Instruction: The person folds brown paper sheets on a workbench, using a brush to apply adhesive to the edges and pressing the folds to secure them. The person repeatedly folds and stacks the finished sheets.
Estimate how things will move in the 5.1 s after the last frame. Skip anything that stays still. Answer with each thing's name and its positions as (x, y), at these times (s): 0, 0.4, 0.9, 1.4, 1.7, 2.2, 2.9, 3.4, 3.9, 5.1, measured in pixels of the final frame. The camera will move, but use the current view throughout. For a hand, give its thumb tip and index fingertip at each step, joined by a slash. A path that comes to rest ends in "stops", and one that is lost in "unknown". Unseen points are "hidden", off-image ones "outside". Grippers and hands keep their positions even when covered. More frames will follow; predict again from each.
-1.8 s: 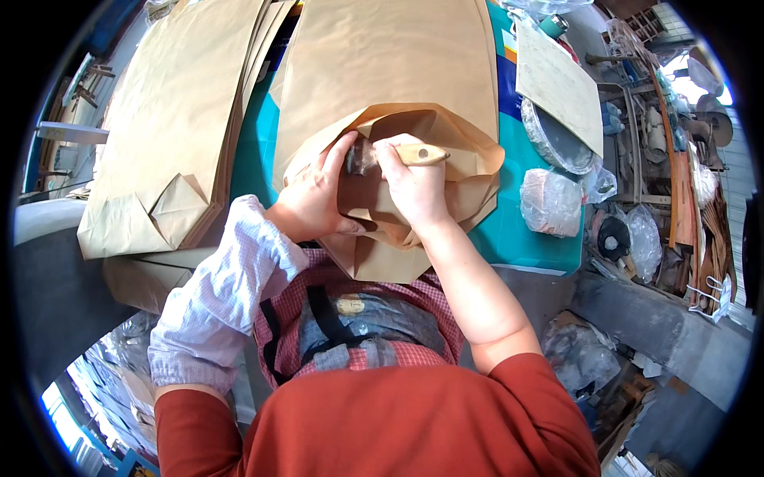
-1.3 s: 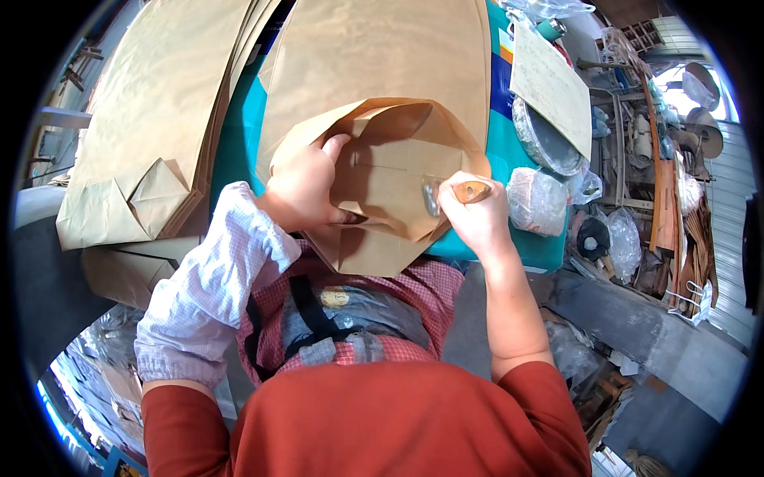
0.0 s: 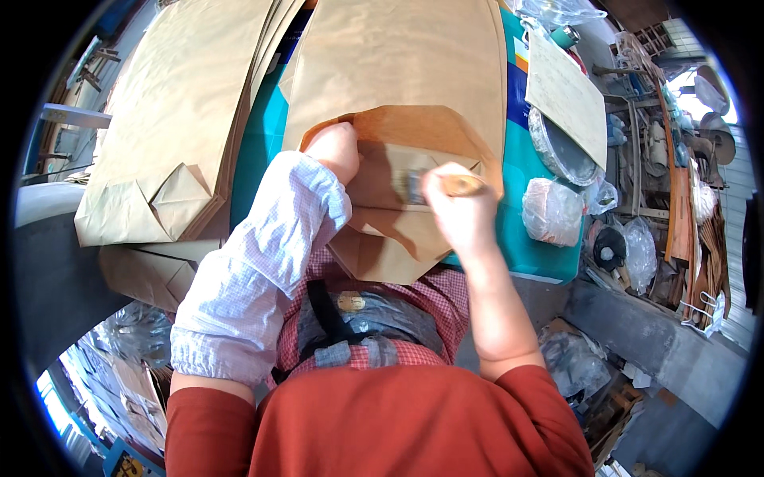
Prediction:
wooden-handled glue brush: (442, 186) (517, 133) (442, 129) (444, 137) (421, 158) (437, 269) (382, 280) (436, 285) (488, 144) (563, 203)
brown paper bag: (398, 113) (393, 110) (392, 116) (395, 120) (397, 112) (399, 119) (392, 117) (398, 128) (400, 108) (417, 86)
left hand: (355, 155)/(345, 149) (358, 159)/(357, 159) (318, 142)/(306, 111) (373, 249)/(372, 203) (357, 179)/(360, 140) (363, 180)/(365, 139) (356, 160)/(366, 138) (352, 160)/(366, 137) (350, 168)/(368, 143) (345, 168)/(350, 149)
right hand: (431, 178)/(434, 184) (529, 151)/(513, 133) (474, 139)/(448, 127) (467, 136)/(448, 125) (451, 158)/(429, 149) (436, 280)/(431, 265) (393, 289)/(381, 277) (431, 289)/(432, 276) (479, 139)/(478, 135) (559, 220)/(557, 204)

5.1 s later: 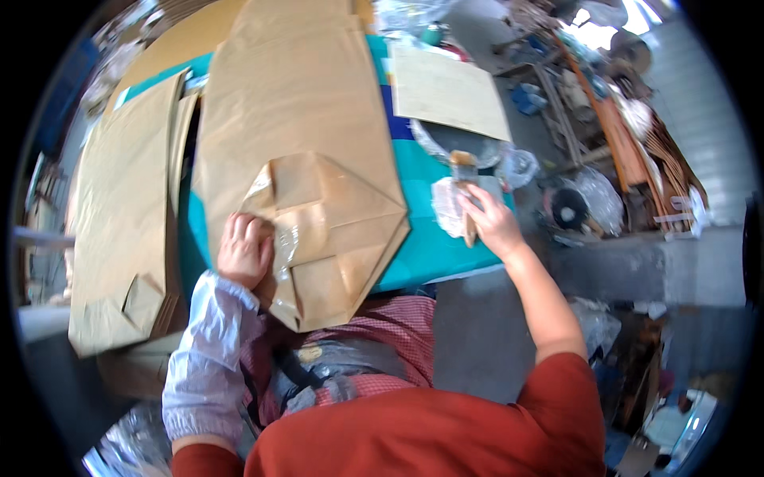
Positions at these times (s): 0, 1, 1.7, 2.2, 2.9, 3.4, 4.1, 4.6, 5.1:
brown paper bag: (298, 149) (292, 178) (293, 180) (291, 175) (294, 172) (292, 161) (141, 182) (123, 221) (121, 217)
brown paper bag: hidden hidden hidden hidden (313, 302) (313, 302) (313, 302) (313, 302) (289, 174)
left hand: (265, 242)/(262, 225) (246, 265)/(251, 235) (260, 287)/(279, 266) (267, 306)/(276, 277) (273, 224)/(254, 229) (292, 273)/(277, 224) (140, 261)/(135, 231) (121, 335)/(113, 296) (243, 233)/(246, 225)
right hand: (473, 210)/(464, 196) (371, 234)/(351, 222) (392, 261)/(376, 255) (362, 281)/(359, 262) (333, 216)/(354, 217) (310, 272)/(312, 220) (329, 227)/(326, 209) (338, 232)/(333, 211) (364, 209)/(361, 198)

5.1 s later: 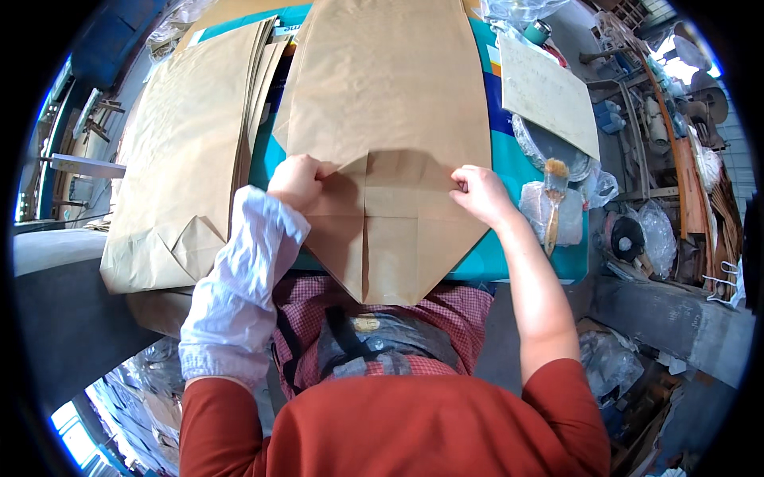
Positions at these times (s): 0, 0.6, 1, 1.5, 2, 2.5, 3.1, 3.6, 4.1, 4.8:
brown paper bag: (384, 137) (427, 98) (431, 98) (429, 97) (392, 125) (406, 123) (402, 131) (382, 137) (389, 133) (381, 137)
left hand: (321, 188)/(325, 179) (349, 230)/(333, 180) (327, 218)/(323, 174) (350, 229)/(356, 183) (367, 180)/(351, 148) (348, 188)/(349, 149) (327, 170)/(342, 160) (368, 150)/(362, 137) (371, 236)/(368, 221) (331, 231)/(343, 215)
right hand: (453, 190)/(451, 179) (382, 236)/(406, 184) (393, 213)/(411, 170) (355, 240)/(361, 181) (443, 179)/(440, 166) (372, 173)/(370, 165) (350, 182)/(362, 183) (401, 189)/(400, 189) (433, 226)/(424, 206) (442, 218)/(446, 218)

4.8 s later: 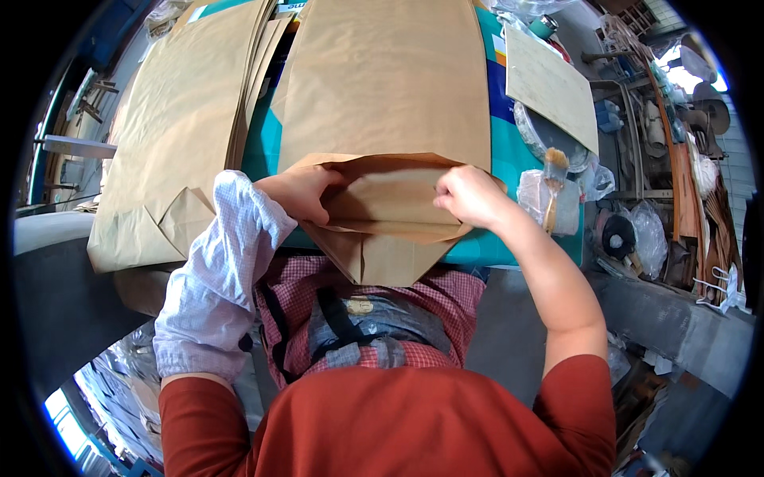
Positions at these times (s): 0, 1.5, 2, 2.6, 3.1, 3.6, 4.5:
wooden-handled glue brush: (553, 191) (600, 162) (391, 176) (469, 212) (417, 193) (397, 194) (437, 141)
brown paper bag: (384, 117) (411, 102) (385, 125) stops
left hand: (327, 209)/(340, 194) (348, 249)/(348, 151) (356, 244)/(351, 146) (360, 236)/(354, 164) (353, 232)/(334, 209) (350, 175)/(341, 174) (383, 187)/(389, 175)
right hand: (441, 202)/(445, 202) (611, 158)/(607, 159) (378, 164)/(374, 172) (464, 204)/(464, 209) (416, 199)/(409, 185) (384, 187)/(384, 194) (466, 149)/(441, 135)

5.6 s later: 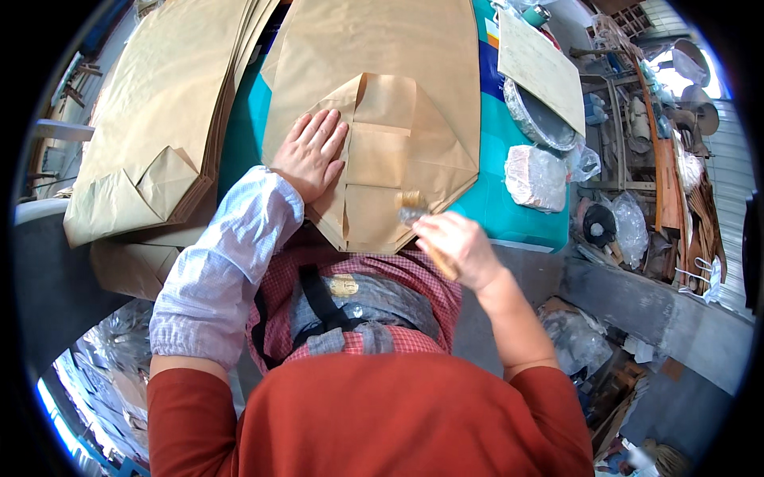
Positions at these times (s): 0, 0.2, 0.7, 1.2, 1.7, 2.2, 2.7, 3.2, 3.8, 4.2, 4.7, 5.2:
wooden-handled glue brush: (424, 229) (408, 255) (356, 234) (427, 256) (463, 165) (431, 88) (447, 116) (540, 172) stops
brown paper bag: (375, 98) (373, 100) (375, 95) (372, 111) (373, 97) (372, 90) (378, 80) (374, 84) (374, 92) stops
left hand: (337, 162)/(342, 122) (337, 160)/(341, 121) (340, 143)/(347, 124) (330, 144)/(340, 123) (328, 148)/(340, 127) (330, 152)/(337, 129) (333, 151)/(333, 139) (312, 134)/(315, 110) (300, 161)/(318, 136) (296, 194)/(328, 178) (314, 178)/(310, 172) (346, 132)/(317, 129)
right hand: (424, 243)/(421, 229) (406, 268)/(403, 253) (362, 249)/(348, 236) (419, 260)/(423, 246) (457, 165)/(455, 158) (422, 85)/(423, 82) (436, 119)/(438, 103) (490, 182)/(490, 161) (438, 176)/(426, 158) (451, 209)/(442, 191) (423, 190)/(429, 191) (407, 146)/(426, 160)

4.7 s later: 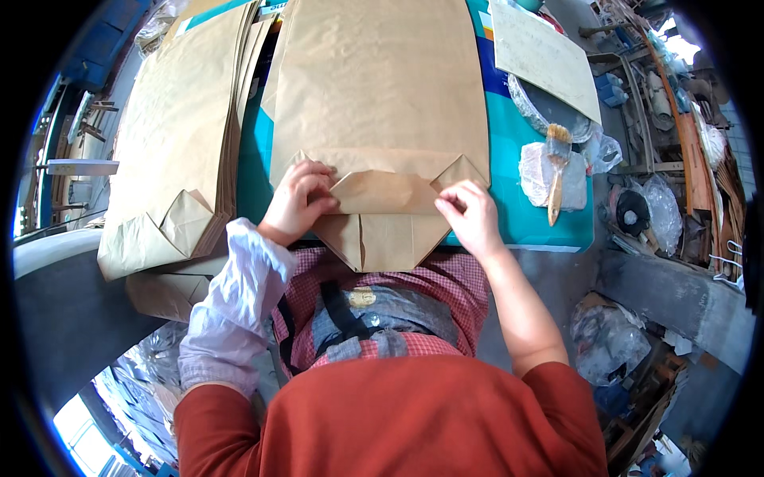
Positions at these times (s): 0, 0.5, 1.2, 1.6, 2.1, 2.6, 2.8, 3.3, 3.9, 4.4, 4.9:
brown paper bag: (380, 105) (381, 107) (382, 91) (380, 85) (356, 50) (159, 154) (173, 139) (179, 133) stops
brown paper bag: (384, 243) (384, 243) (384, 243) (384, 243) (384, 243) (384, 243) (384, 243) (370, 95) (379, 101) (394, 94) (389, 92)
left hand: (329, 201)/(325, 195) (356, 152)/(328, 152) (365, 213)/(349, 153) (368, 210)/(345, 152) (369, 169)/(367, 164) (158, 249)/(157, 224) (166, 254)/(160, 216) (318, 154)/(319, 142) (348, 211)/(318, 152) (362, 143)/(348, 119) (334, 121)/(340, 114)
right hand: (438, 203)/(445, 203) (419, 159)/(440, 171) (374, 143)/(400, 98) (382, 129)/(412, 93) (448, 167)/(450, 147) (413, 182)/(409, 171) (437, 179)/(436, 162) (442, 155)/(445, 141) (414, 210)/(436, 150) (445, 151)/(444, 136) (344, 175)/(354, 175)

